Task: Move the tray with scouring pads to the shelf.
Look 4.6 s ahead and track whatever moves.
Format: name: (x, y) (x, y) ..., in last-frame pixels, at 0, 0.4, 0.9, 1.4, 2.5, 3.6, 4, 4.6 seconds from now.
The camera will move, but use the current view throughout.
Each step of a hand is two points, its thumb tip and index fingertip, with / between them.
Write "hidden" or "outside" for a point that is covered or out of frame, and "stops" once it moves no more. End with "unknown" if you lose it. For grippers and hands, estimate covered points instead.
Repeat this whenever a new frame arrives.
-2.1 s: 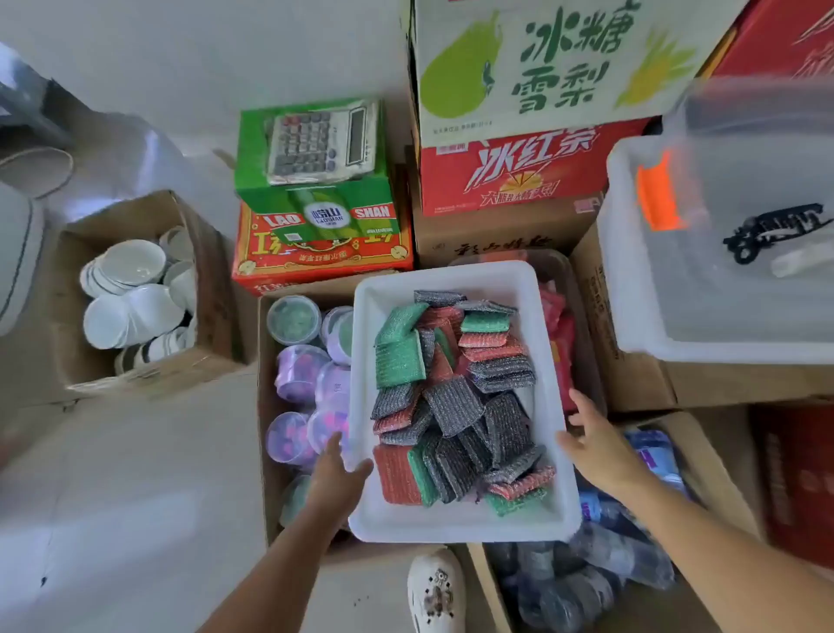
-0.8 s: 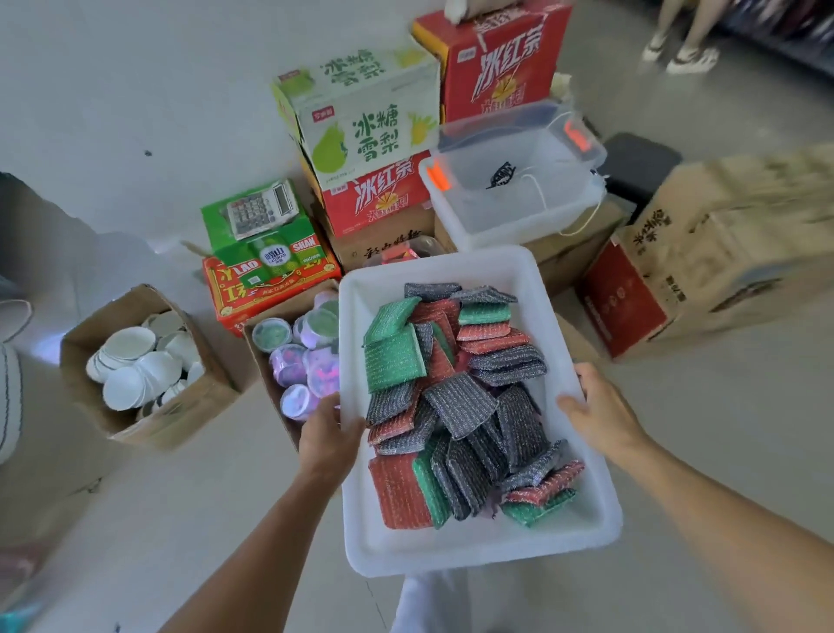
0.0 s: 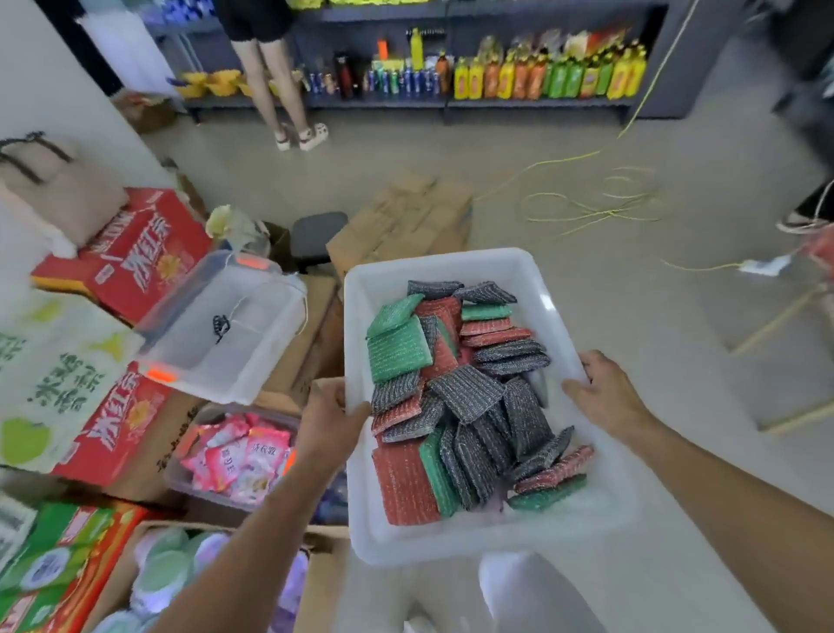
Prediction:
white plastic tray of scouring pads: (469, 402) (590, 290) (677, 181) (699, 91) outside outside outside outside
left hand: (367, 407)/(360, 393) (497, 277)/(496, 266) (601, 160)/(601, 155) (639, 71)/(641, 66) outside outside outside outside
right hand: (564, 382)/(570, 367) (686, 281)/(693, 273) (761, 179)/(766, 176) (769, 86)/(775, 81) outside outside outside outside

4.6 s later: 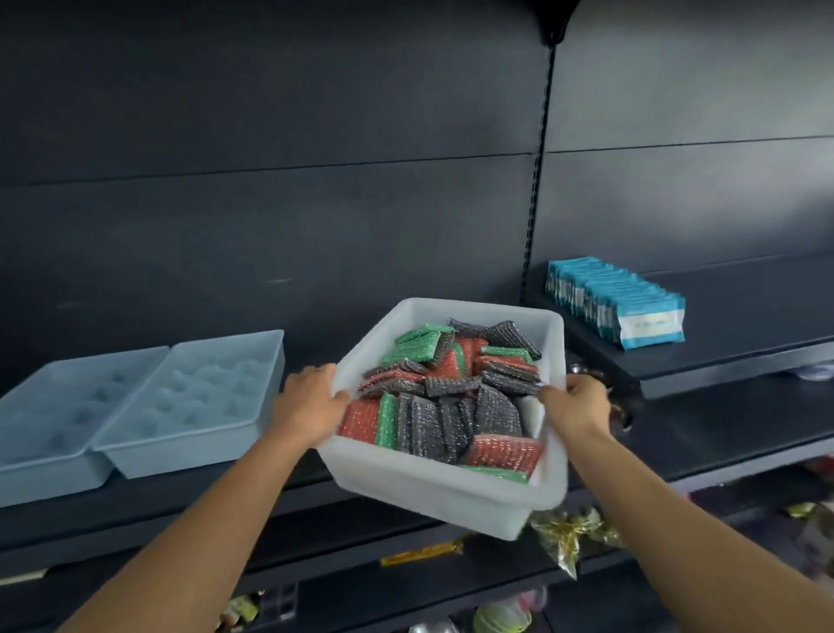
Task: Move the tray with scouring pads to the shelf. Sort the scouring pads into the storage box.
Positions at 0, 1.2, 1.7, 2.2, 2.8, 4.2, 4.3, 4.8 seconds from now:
white plastic tray of scouring pads: (450, 411) (375, 357) (220, 338) stops
red scouring pad: (503, 453) (503, 453) (317, 396) (309, 376) (261, 315) (31, 362) (51, 358) (58, 363)
dark gray scouring pad: hidden hidden (328, 342) (320, 298) (273, 266) (98, 370) (98, 370) (96, 358)
left hand: (344, 389)/(338, 384) (250, 410)/(265, 392) (274, 387)/(297, 359) (265, 357)/(273, 337) (194, 324)/(197, 301) (10, 354)/(22, 357) (16, 351)/(46, 355) (48, 370)/(49, 345)
right hand: (547, 393)/(548, 394) (296, 395)/(312, 405) (316, 353)/(330, 326) (311, 288)/(326, 286) (276, 272)/(287, 267) (105, 356)/(101, 363) (104, 356)/(102, 364) (106, 350)/(99, 355)

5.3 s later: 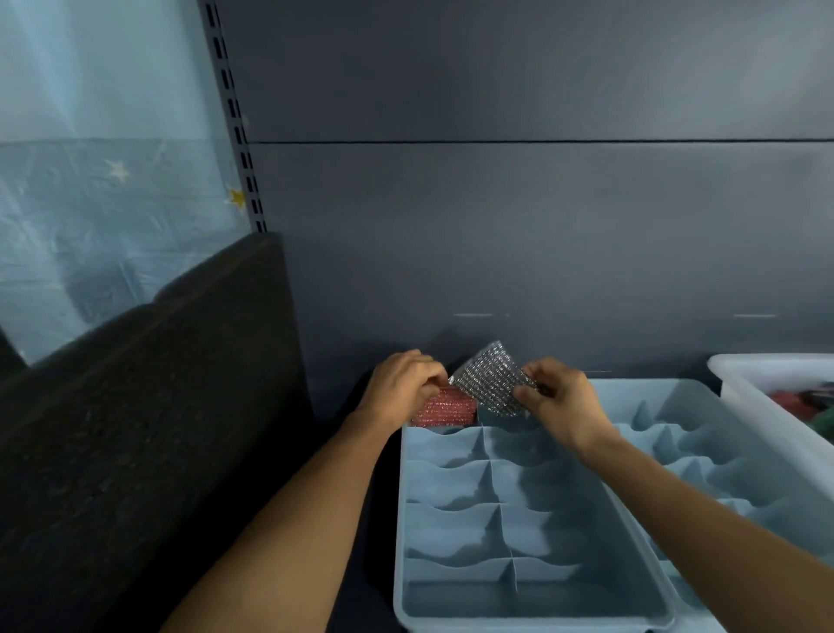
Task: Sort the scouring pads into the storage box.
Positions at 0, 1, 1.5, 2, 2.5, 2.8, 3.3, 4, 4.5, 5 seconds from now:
red scouring pad: (444, 407) (447, 389) stops
dark gray scouring pad: (493, 380) (461, 413) stops
gray scouring pad: outside outside outside outside (813, 397) (681, 382) (432, 402) (365, 400) (366, 398) (444, 423)
dark gray scouring pad: hidden hidden hidden hidden outside outside (530, 382) (445, 407) (435, 413) (445, 413)
left hand: (438, 386)/(444, 378) (452, 392)/(453, 365) outside outside (802, 376)/(805, 363) (659, 370)/(658, 345) (408, 409)/(408, 388) (341, 418)/(330, 395) (342, 409)/(329, 384) (418, 449)/(403, 404)
right hand: (515, 392)/(520, 385) (513, 411)/(506, 365) outside outside outside outside (566, 364)/(575, 395) (479, 416)/(484, 409) (466, 410)/(433, 400) (470, 415)/(456, 406)

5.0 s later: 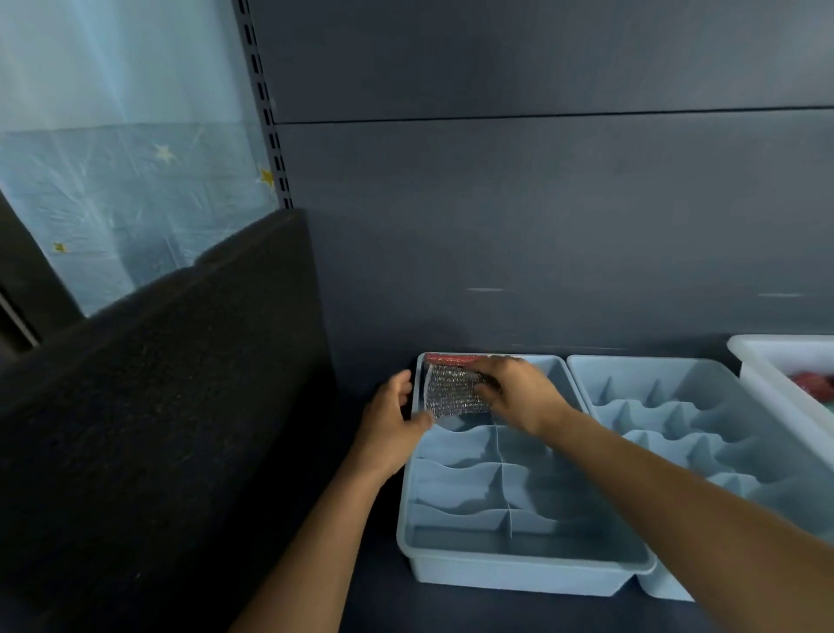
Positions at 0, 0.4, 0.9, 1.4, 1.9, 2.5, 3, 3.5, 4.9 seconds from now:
gray scouring pad: (455, 392) (447, 394) (464, 406) (464, 406) (464, 406) (464, 406) hidden hidden hidden
green scouring pad: hidden hidden hidden outside outside (514, 350) (462, 404) (459, 405) (455, 393)
dark gray scouring pad: hidden hidden hidden outside outside (681, 328) (606, 349) (533, 370) (444, 409)
left hand: (429, 413)/(416, 371) (433, 421)/(426, 385) (748, 401)/(745, 370) outside/(832, 384) outside (496, 352)/(498, 327) (448, 395)/(464, 383) (451, 398)/(459, 379) (798, 393)/(808, 381)
right hand: (479, 384)/(467, 375) (465, 401)/(463, 376) outside outside outside (713, 340)/(723, 334) (633, 359)/(637, 354) (558, 387)/(561, 374) outside

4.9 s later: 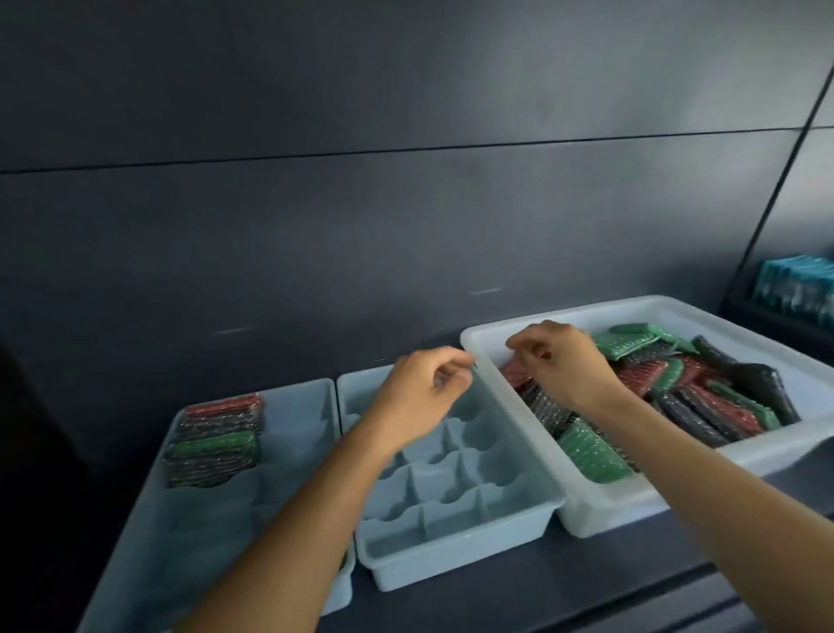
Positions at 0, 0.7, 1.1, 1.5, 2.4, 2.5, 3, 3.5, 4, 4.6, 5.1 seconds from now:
red scouring pad: (516, 372) (530, 365) (520, 329) (386, 364) (87, 458) (96, 462) (191, 483) (191, 500) (202, 499) stops
red scouring pad: hidden (562, 357) (575, 312) (466, 312) (195, 493) (205, 475) stops
gray scouring pad: (553, 400) (553, 400) (553, 400) hidden hidden hidden hidden hidden hidden (554, 405) (527, 331)
left hand: (464, 375)/(474, 362) (512, 382)/(511, 362) (502, 320)/(502, 311) (355, 366)/(361, 344) (50, 475)/(48, 445) (59, 475)/(63, 444) (128, 476)/(153, 431) (164, 495)/(183, 455) (414, 406)/(422, 380) (558, 386)/(538, 370) (506, 315)/(497, 322)
right hand: (520, 354)/(507, 351) (582, 359)/(575, 350) (592, 304)/(594, 299) (489, 316)/(491, 303) (213, 474)/(214, 466) (195, 466)/(203, 436) (222, 483)/(223, 474) (209, 488)/(216, 452) (507, 360)/(497, 351) (567, 372)/(565, 377) (552, 372)/(556, 377)

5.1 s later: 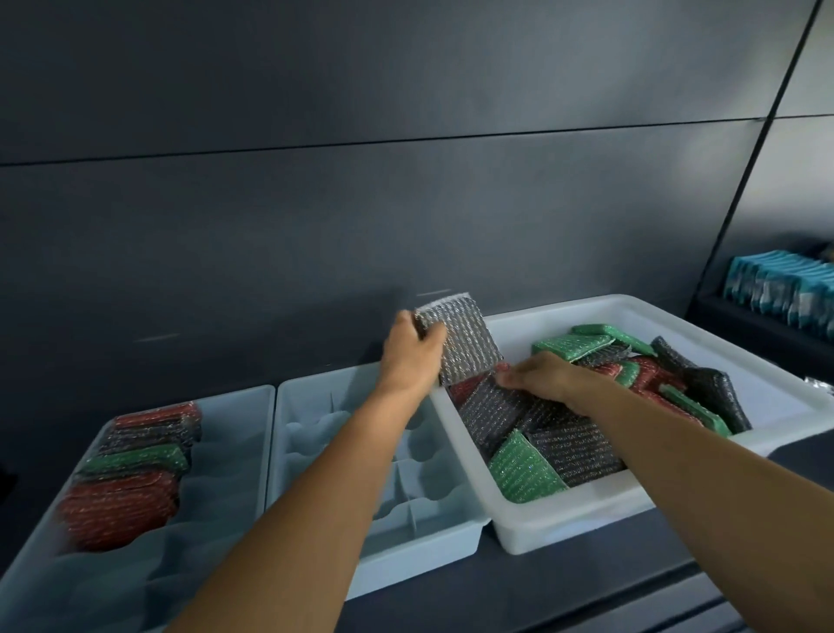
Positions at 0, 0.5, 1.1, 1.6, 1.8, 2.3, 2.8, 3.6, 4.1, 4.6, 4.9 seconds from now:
gray scouring pad: (459, 338) (355, 383) (86, 489) (136, 511) (139, 507) (134, 517) (125, 519) (112, 522) stops
dark gray scouring pad: (495, 410) (467, 337) (265, 378) (237, 401) (235, 417) (202, 448) (147, 523) (105, 553) stops
red scouring pad: (467, 388) (467, 388) (467, 388) (467, 388) (467, 388) (467, 388) (467, 388) (467, 388) (499, 387) (497, 373) (481, 324)
dark gray scouring pad: hidden hidden hidden hidden hidden hidden hidden (495, 436) (529, 409) (530, 408) (542, 366)
left hand: (441, 321)/(432, 329) (328, 370)/(332, 361) (58, 481)/(57, 451) (112, 503)/(138, 481) (109, 505)/(130, 482) (96, 520)/(105, 501) (24, 506)/(64, 495) (256, 458)/(268, 439) (494, 384)/(494, 372) (472, 385)/(479, 371) (462, 332)/(465, 308)
right hand: (496, 379)/(504, 384) (468, 322)/(492, 336) (254, 389)/(256, 369) (218, 411)/(218, 404) (214, 430)/(215, 422) (180, 469)/(171, 464) (123, 532)/(133, 524) (334, 433)/(329, 423) (546, 408)/(537, 388) (537, 407)/(548, 404) (544, 346)/(560, 345)

